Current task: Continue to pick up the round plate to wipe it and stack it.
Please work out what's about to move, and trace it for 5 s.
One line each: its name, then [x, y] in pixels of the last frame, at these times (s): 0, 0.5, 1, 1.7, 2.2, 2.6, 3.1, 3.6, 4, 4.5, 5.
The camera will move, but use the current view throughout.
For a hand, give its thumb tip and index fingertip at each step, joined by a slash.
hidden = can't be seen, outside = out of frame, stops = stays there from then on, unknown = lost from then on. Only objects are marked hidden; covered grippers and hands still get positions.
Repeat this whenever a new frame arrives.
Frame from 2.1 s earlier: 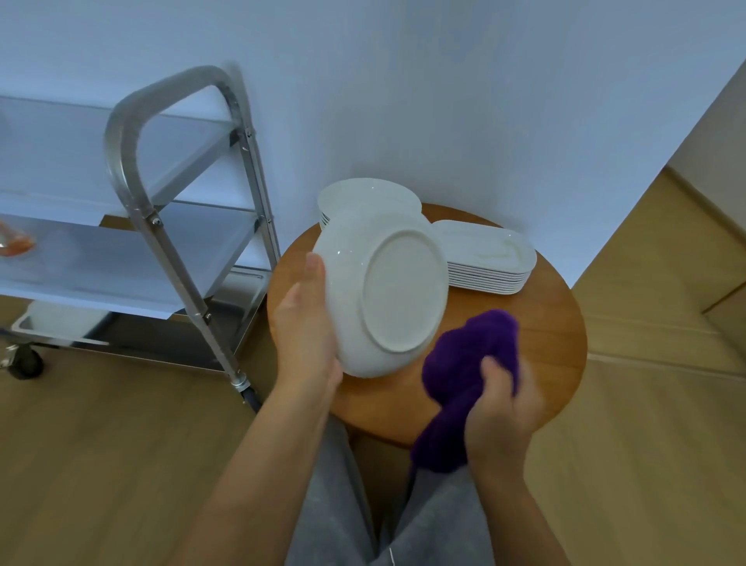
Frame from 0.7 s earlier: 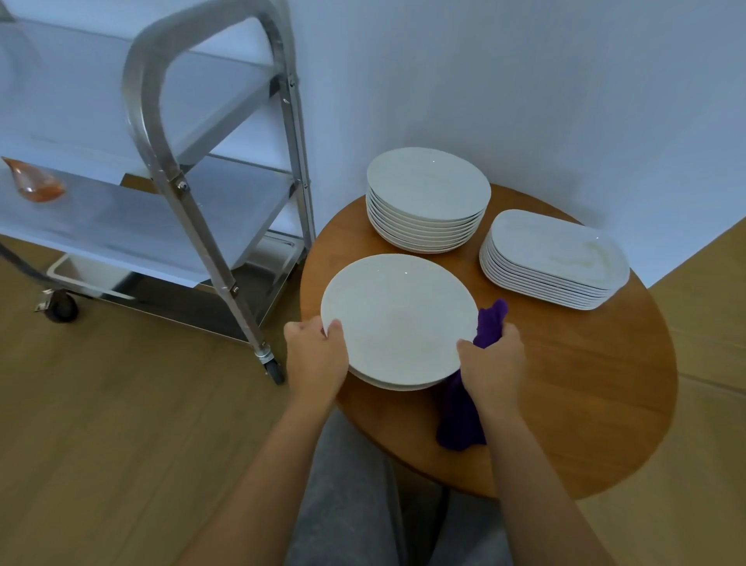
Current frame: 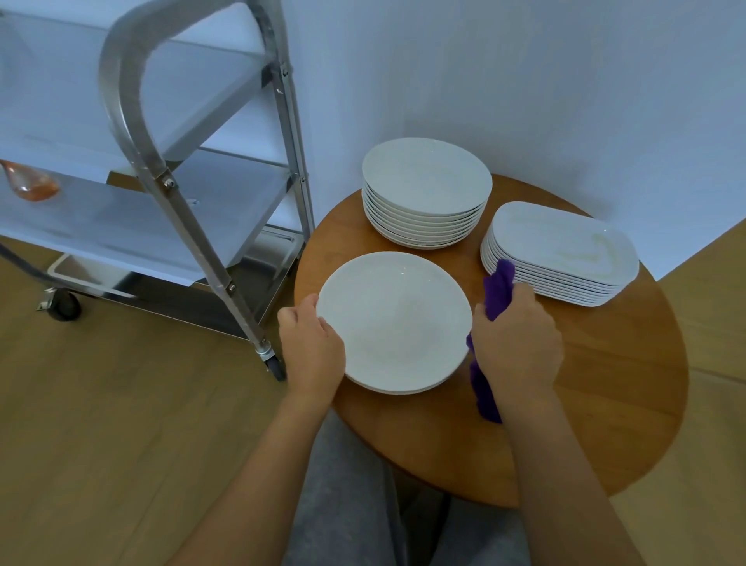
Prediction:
purple cloth: [494, 306] [468, 298] [479, 301] [515, 365] [639, 484] [530, 395] [611, 388] [504, 422] [607, 415] [517, 357] [590, 370]
round white plate: [427, 175] [430, 170] [432, 170] [502, 247] [516, 394] [505, 417] [567, 487] [509, 400] [510, 414] [560, 498] [497, 381]
left hand: [321, 311]/[311, 290] [404, 195]/[403, 215] [402, 204]/[403, 211] [439, 281]/[444, 306] [394, 316]/[414, 320] [398, 339]/[412, 345] [432, 365]/[459, 358] [370, 318]/[403, 322] [388, 321]/[407, 333] [418, 344]/[462, 343] [384, 323]/[399, 298]
right hand: [480, 309]/[512, 285] [463, 266]/[479, 240] [483, 261]/[497, 248] [536, 304]/[550, 281] [635, 399]/[647, 382] [518, 398]/[601, 329] [513, 347]/[567, 301] [436, 482]/[434, 401] [650, 409]/[669, 384] [437, 413]/[464, 316] [573, 341]/[619, 306]

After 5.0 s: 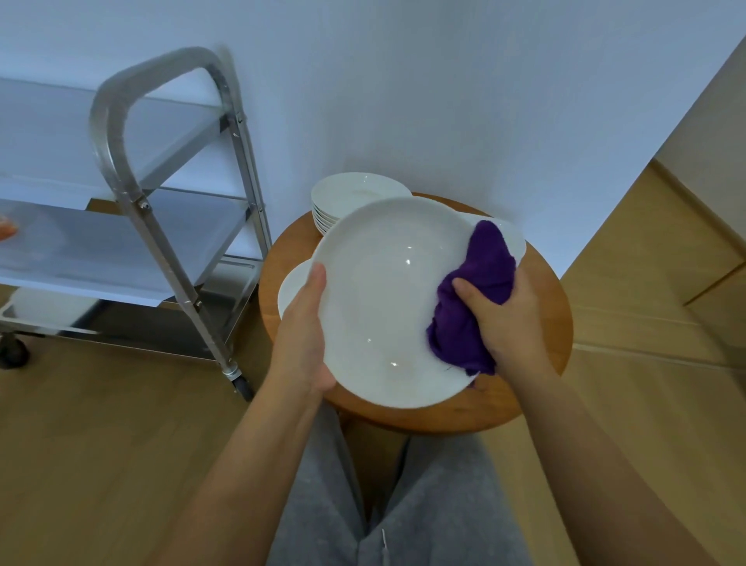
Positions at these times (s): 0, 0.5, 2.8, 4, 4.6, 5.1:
purple cloth: [472, 298] [456, 323] [459, 390] [440, 278] [466, 329] [472, 379]
round white plate: [404, 301] [404, 273] [415, 303] [424, 333] [417, 300] [433, 300]
left hand: [323, 265]/[338, 262] [333, 271]/[336, 264] [320, 209]/[345, 241] [365, 271]/[374, 273] [390, 269]/[397, 285] [476, 367]/[440, 308]
right hand: [455, 276]/[486, 254] [436, 310]/[453, 298] [543, 341]/[531, 314] [406, 280]/[416, 243] [467, 300]/[441, 317] [462, 319]/[470, 305]

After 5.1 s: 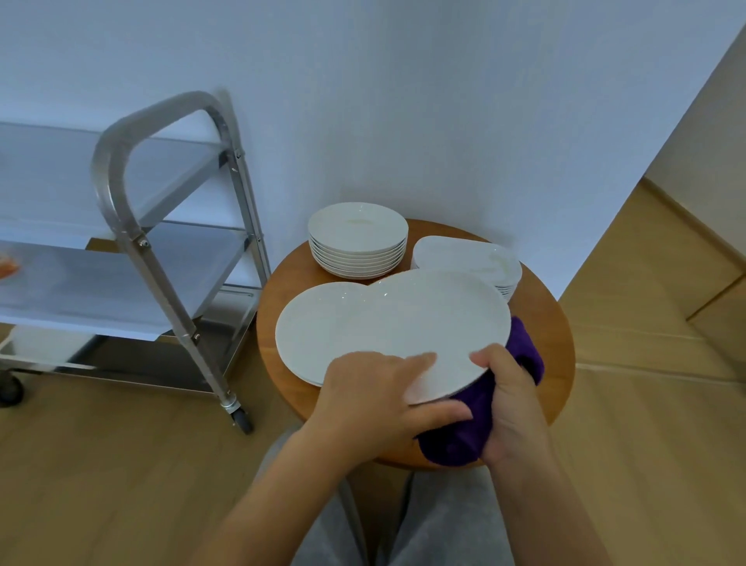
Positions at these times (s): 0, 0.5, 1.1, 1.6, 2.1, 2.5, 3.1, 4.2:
purple cloth: [472, 414] [537, 342] [422, 387] [436, 346] [426, 350] [420, 351] [392, 299] [404, 311]
round white plate: [429, 334] [393, 342] [359, 325] [337, 322] [336, 324] [334, 320] [320, 316] [320, 316]
round white plate: [358, 228] [358, 228] [358, 228] [358, 228] [358, 228] [358, 228] [358, 228] [392, 246]
left hand: [474, 404]/[436, 340] [318, 328]/[325, 319] [293, 302]/[311, 302] [289, 317]/[288, 315] [280, 329]/[281, 328] [283, 327]/[269, 322] [323, 263]/[319, 263] [348, 262]/[353, 274]
right hand: [459, 352]/[467, 337] [483, 348]/[504, 352] [400, 406]/[407, 414] [436, 340]/[444, 335] [426, 346]/[432, 340] [421, 347]/[427, 340] [393, 286]/[396, 281] [406, 264]/[412, 265]

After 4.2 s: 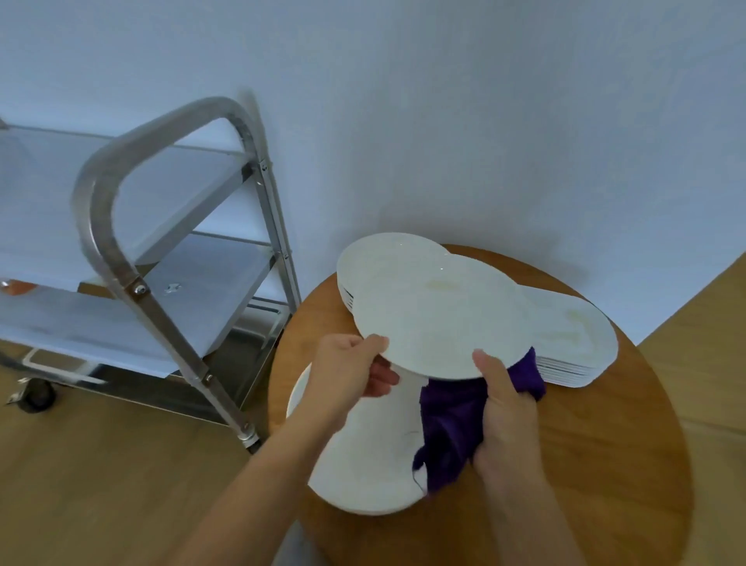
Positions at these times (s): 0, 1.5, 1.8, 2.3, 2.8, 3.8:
purple cloth: [457, 418] outside outside outside [549, 545] outside
round white plate: [443, 316] [476, 536] [474, 550] outside [441, 517] [502, 460]
left hand: [382, 338]/[389, 359] [352, 489]/[393, 473] [357, 497]/[395, 448] [396, 544]/[425, 493] [317, 534]/[350, 440] [420, 479]/[415, 468]
right hand: [464, 351]/[469, 347] outside outside outside/[383, 501] [506, 512]/[549, 444] outside/[503, 537]

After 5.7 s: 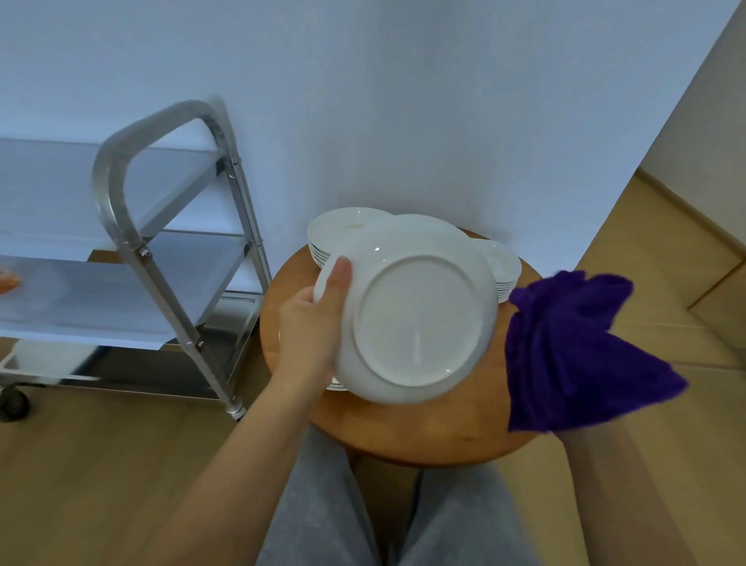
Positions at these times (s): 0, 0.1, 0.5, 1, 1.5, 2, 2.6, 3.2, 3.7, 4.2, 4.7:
purple cloth: hidden [503, 323] [442, 297] [411, 349] [439, 326] [442, 381] [434, 354] [421, 353] [410, 319] [403, 316] [417, 310]
round white plate: [408, 309] [430, 317] [457, 308] [422, 312] [409, 277] [398, 311] [339, 321] [342, 325] [332, 324] stops
round white plate: [344, 225] [344, 225] [344, 225] [344, 225] [344, 225] [344, 225] [344, 225] [344, 225] [344, 225] [356, 220] [368, 207]
left hand: [344, 249]/[351, 296] [364, 264]/[373, 305] [364, 289]/[379, 313] [337, 293]/[351, 313] [396, 293]/[373, 313] [347, 308]/[324, 287] [280, 321]/[275, 310] [283, 331]/[279, 332] [325, 265]/[318, 269] [329, 246]/[330, 254] [329, 242]/[338, 241]

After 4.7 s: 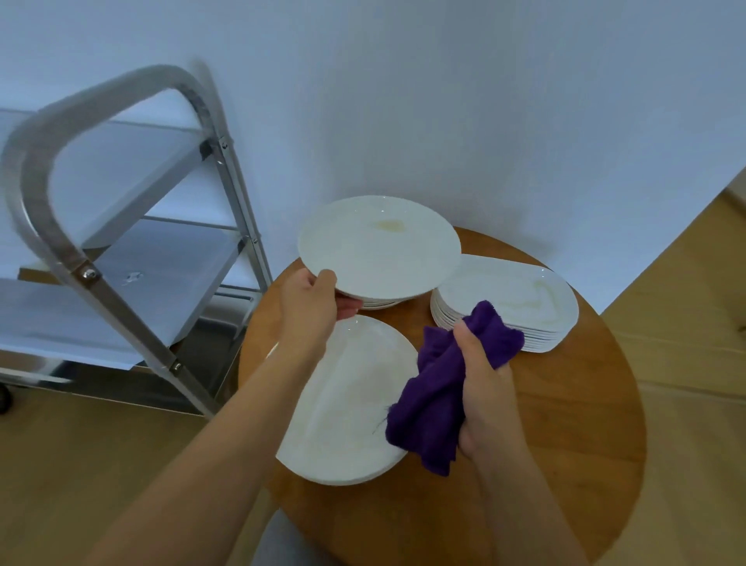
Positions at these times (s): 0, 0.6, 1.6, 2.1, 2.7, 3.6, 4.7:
purple cloth: [441, 385] outside [500, 538] outside outside [502, 562] outside
round white plate: [380, 246] [463, 505] outside outside outside outside [429, 473]
left hand: [326, 275]/[337, 276] [352, 418]/[349, 428] [364, 536]/[414, 489] [302, 530]/[356, 496] [293, 532]/[338, 497] outside [315, 480]/[324, 434]
right hand: [450, 322]/[462, 330] [567, 565]/[540, 471] [427, 436]/[523, 392] outside outside [435, 561]/[433, 417] [489, 529]/[506, 513]

